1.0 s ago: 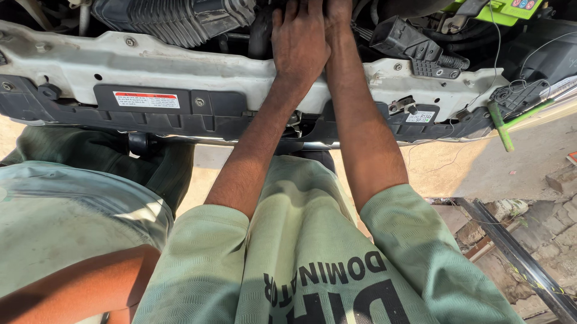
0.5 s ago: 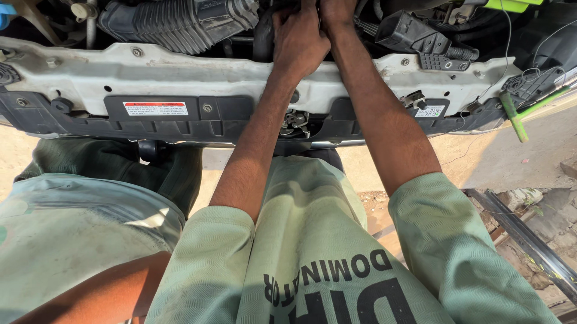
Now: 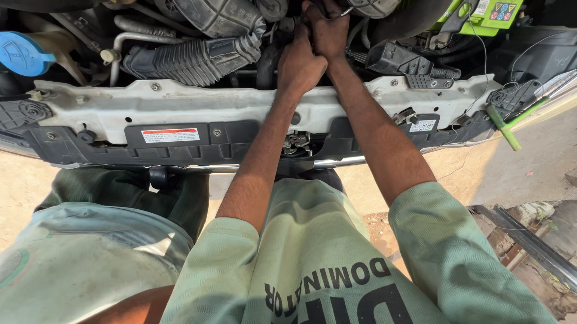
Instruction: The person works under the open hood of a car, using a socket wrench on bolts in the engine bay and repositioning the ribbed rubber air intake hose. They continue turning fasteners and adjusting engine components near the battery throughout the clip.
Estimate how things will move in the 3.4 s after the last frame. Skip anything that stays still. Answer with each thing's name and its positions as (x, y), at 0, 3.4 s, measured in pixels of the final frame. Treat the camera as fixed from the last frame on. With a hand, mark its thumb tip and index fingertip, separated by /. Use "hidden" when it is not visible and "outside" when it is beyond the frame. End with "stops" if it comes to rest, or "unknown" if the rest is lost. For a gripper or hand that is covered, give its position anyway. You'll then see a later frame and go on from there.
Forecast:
small dark metal wrench: (330, 14) (318, 38)
left hand: (324, 54)/(308, 8) (130, 117)/(146, 106)

